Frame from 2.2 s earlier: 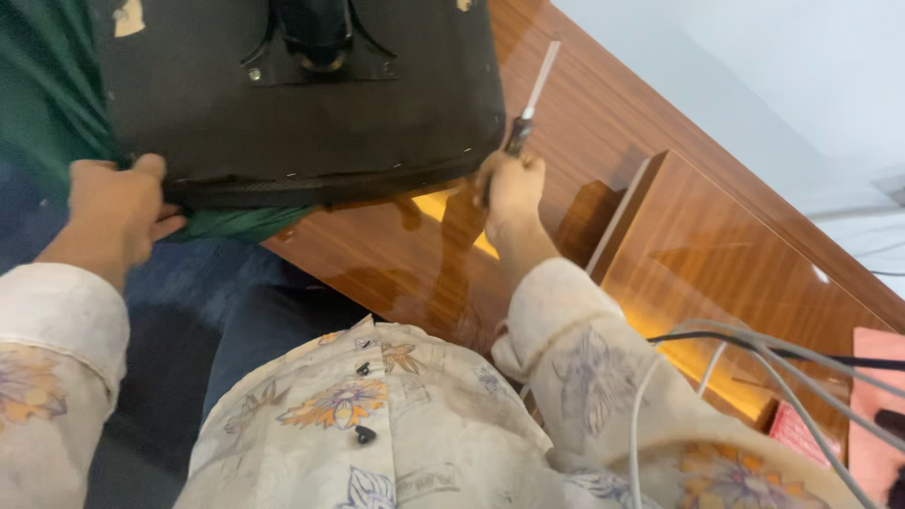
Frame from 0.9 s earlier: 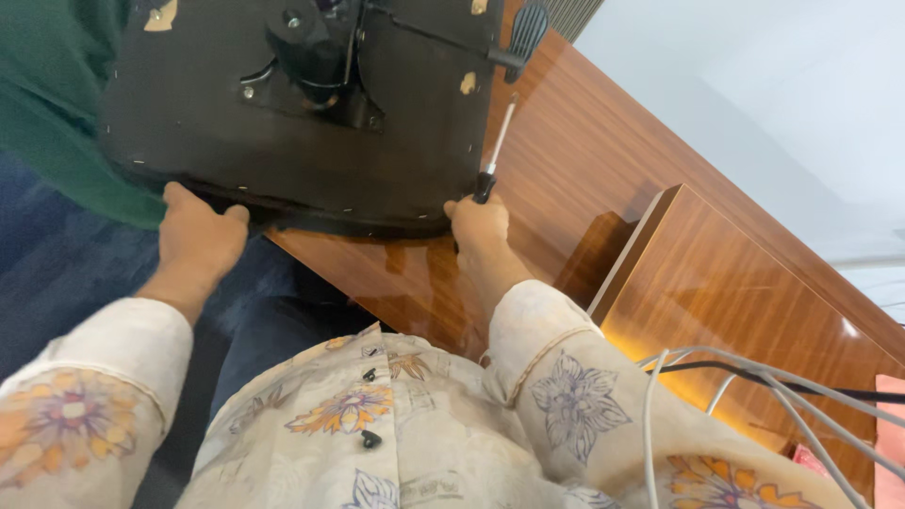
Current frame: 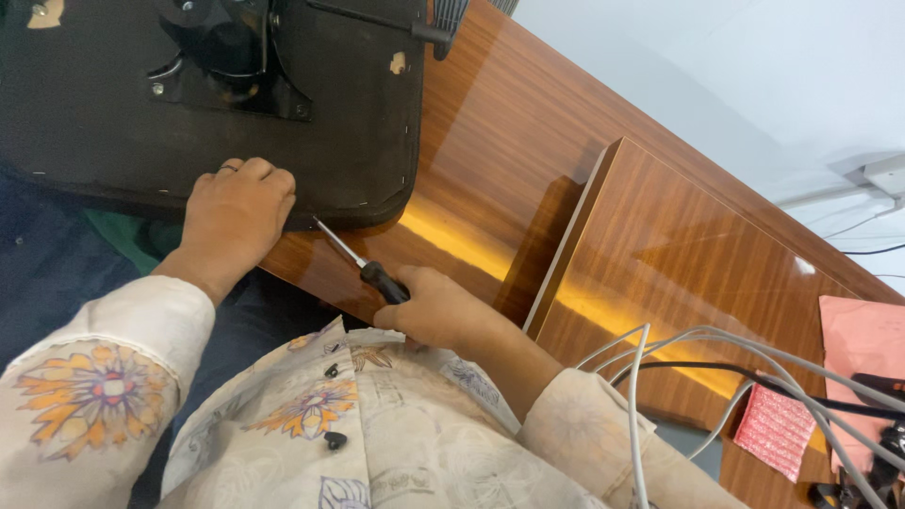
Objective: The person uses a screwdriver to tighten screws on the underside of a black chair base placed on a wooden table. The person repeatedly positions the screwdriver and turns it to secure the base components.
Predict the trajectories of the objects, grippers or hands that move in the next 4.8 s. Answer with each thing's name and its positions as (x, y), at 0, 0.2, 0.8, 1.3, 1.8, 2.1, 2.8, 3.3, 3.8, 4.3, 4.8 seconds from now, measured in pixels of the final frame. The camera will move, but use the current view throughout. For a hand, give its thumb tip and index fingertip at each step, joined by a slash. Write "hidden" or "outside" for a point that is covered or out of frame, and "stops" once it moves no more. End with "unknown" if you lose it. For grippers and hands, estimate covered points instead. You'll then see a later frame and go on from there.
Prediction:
black-handled screwdriver: (368, 269) (366, 267) (361, 266) (363, 253) (339, 218) hidden hidden hidden hidden hidden hidden
left hand: (296, 202)/(290, 190) (305, 214)/(302, 185) (282, 212)/(300, 195) (293, 203)/(289, 195) (335, 222)/(338, 197) (332, 220)/(325, 203) (341, 221)/(328, 199) (342, 215)/(332, 193) (337, 217)/(328, 201) (343, 209)/(341, 196) (349, 228)/(357, 217)
right hand: (377, 319)/(393, 311) (376, 319)/(390, 311) (370, 320)/(384, 313) (361, 295)/(381, 291) (363, 282)/(346, 256) (316, 224)/(324, 192) (341, 299)/(329, 206) (336, 210)/(347, 186) (333, 217)/(348, 182) (341, 229)/(346, 187) (356, 268)/(350, 209)

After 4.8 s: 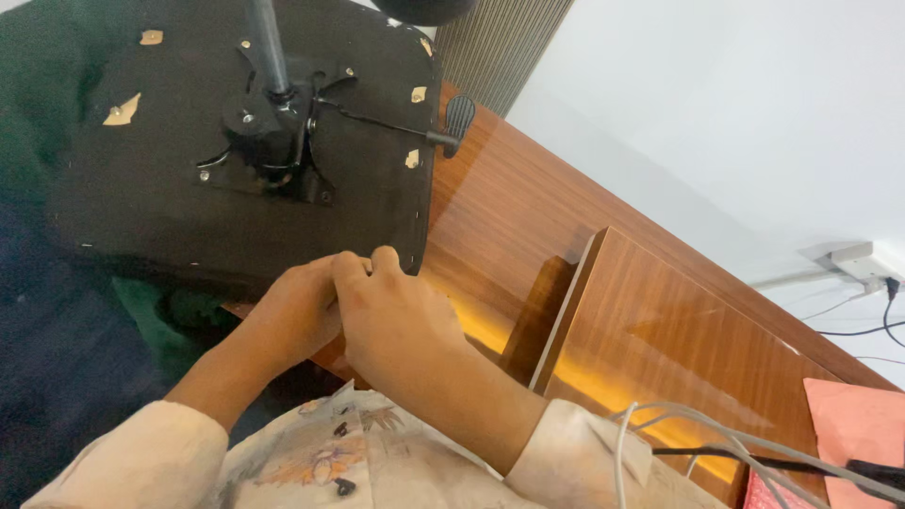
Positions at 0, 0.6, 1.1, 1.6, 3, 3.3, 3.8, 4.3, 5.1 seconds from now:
left hand: (355, 295)/(362, 285) (357, 307)/(361, 275) (352, 303)/(362, 280) (367, 305)/(366, 292) (353, 285)/(353, 264) (349, 280)/(349, 263) (343, 277)/(344, 268) (346, 270)/(343, 254) (335, 271)/(337, 258)
right hand: (362, 335)/(360, 280) (335, 328)/(366, 300) (365, 341)/(371, 295) (365, 351)/(362, 289) (334, 289)/(366, 282) (353, 317)/(338, 278) (332, 293)/(347, 265) (316, 275)/(348, 269) (338, 291)/(342, 265)

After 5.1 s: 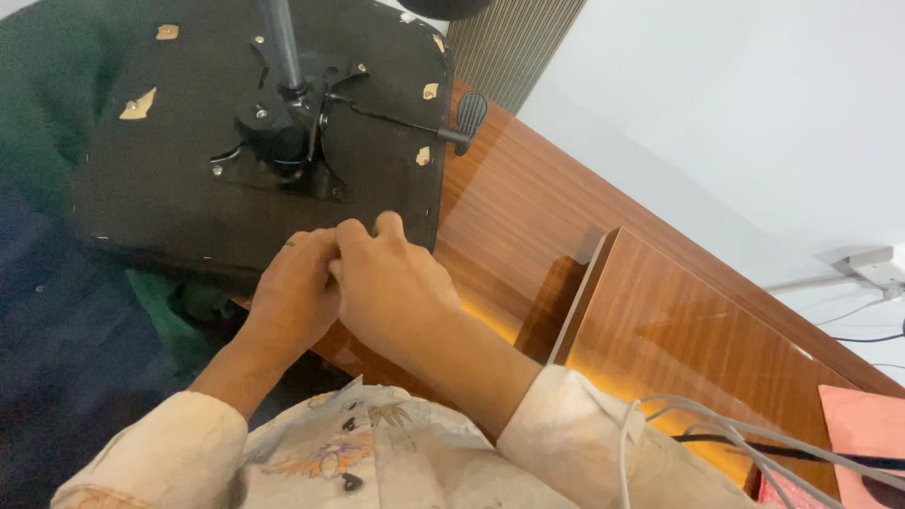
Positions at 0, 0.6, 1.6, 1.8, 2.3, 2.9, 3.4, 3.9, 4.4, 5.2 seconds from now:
left hand: (345, 261)/(348, 248) (352, 273)/(351, 265) (349, 265)/(348, 246) (343, 265)/(353, 253) (354, 268)/(354, 259) (350, 266)/(360, 243) (358, 271)/(364, 263) (352, 265)/(352, 259) (337, 264)/(346, 255) (345, 256)/(346, 250)
right hand: (349, 281)/(354, 255) (335, 272)/(357, 254) (340, 259)/(369, 251) (348, 258)/(378, 256) (336, 248)/(364, 258) (352, 254)/(383, 258) (360, 272)/(374, 248) (362, 296)/(356, 255) (358, 295)/(349, 251) (346, 267)/(325, 229)

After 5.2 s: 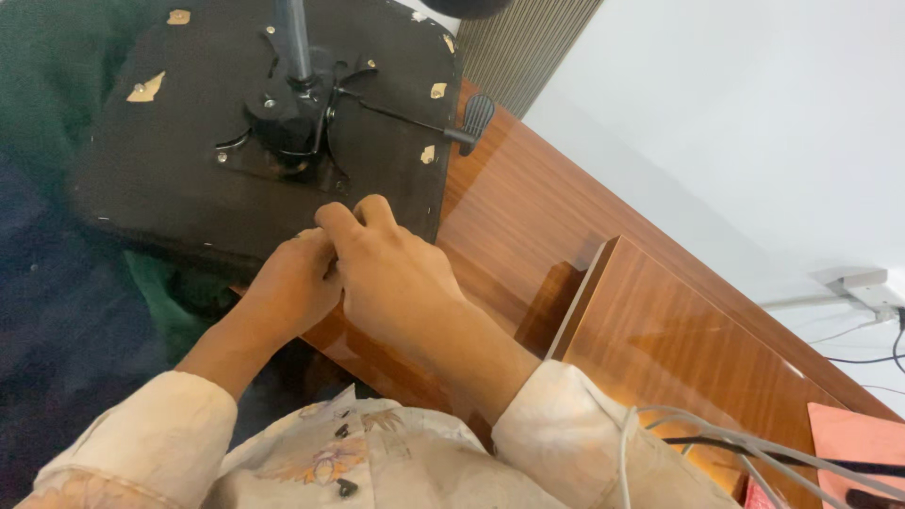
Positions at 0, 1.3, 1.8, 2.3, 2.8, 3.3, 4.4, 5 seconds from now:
left hand: (347, 259)/(348, 252) (357, 275)/(352, 267) (341, 262)/(336, 249) (350, 272)/(348, 261) (339, 255)/(339, 245) (349, 267)/(341, 256) (349, 254)/(351, 241) (352, 255)/(348, 253)
right hand: (348, 269)/(329, 231) (327, 288)/(328, 255) (330, 277)/(330, 246) (344, 293)/(340, 262) (340, 269)/(329, 225) (345, 291)/(324, 245) (358, 273)/(352, 234) (362, 283)/(346, 243)

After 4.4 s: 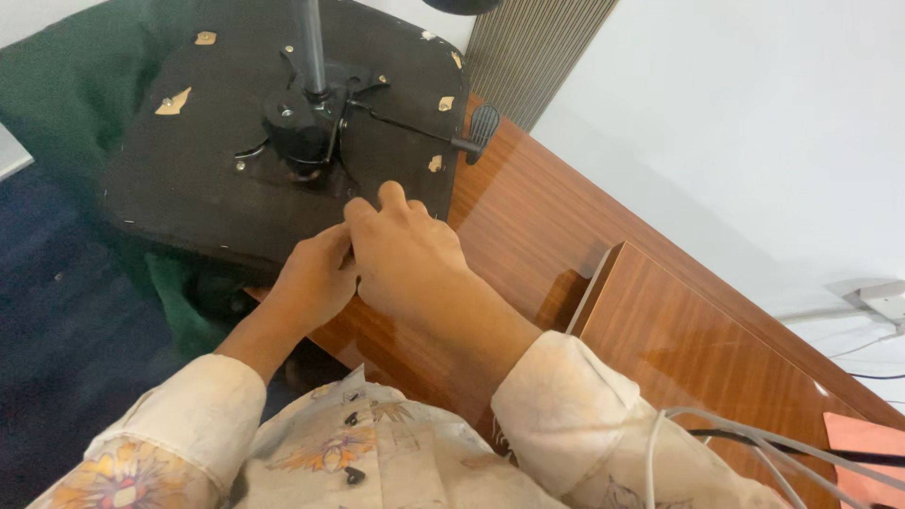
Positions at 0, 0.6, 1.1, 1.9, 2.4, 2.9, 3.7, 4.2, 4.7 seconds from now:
right hand: (369, 270)/(363, 232) (372, 280)/(357, 241) (351, 255)/(380, 249) (381, 282)/(372, 236) (351, 241)/(376, 245) (344, 252)/(360, 232) (359, 257)/(381, 244) (364, 264)/(374, 237) (376, 287)/(368, 244)

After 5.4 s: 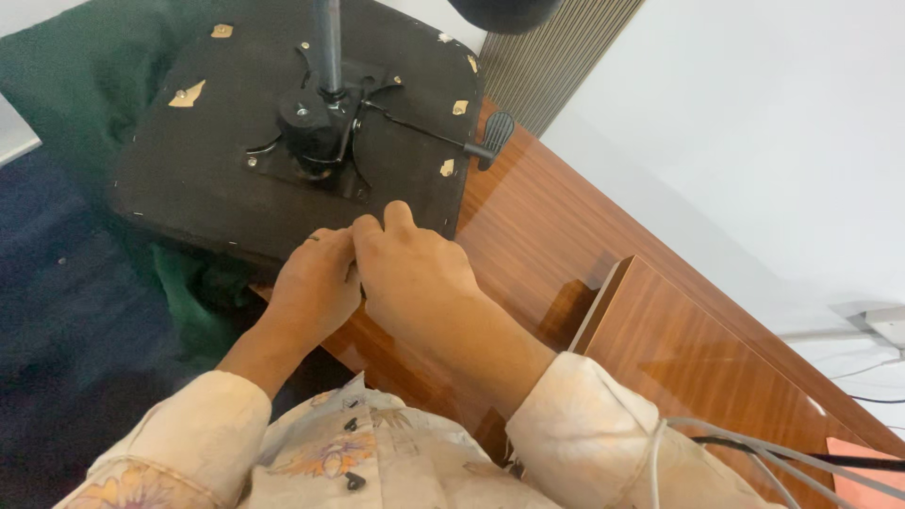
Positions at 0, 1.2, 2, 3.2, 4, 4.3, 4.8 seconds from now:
right hand: (377, 287)/(379, 249) (365, 278)/(365, 241) (369, 286)/(364, 246) (356, 278)/(375, 247) (362, 276)/(364, 244) (349, 250)/(381, 254) (363, 288)/(368, 256)

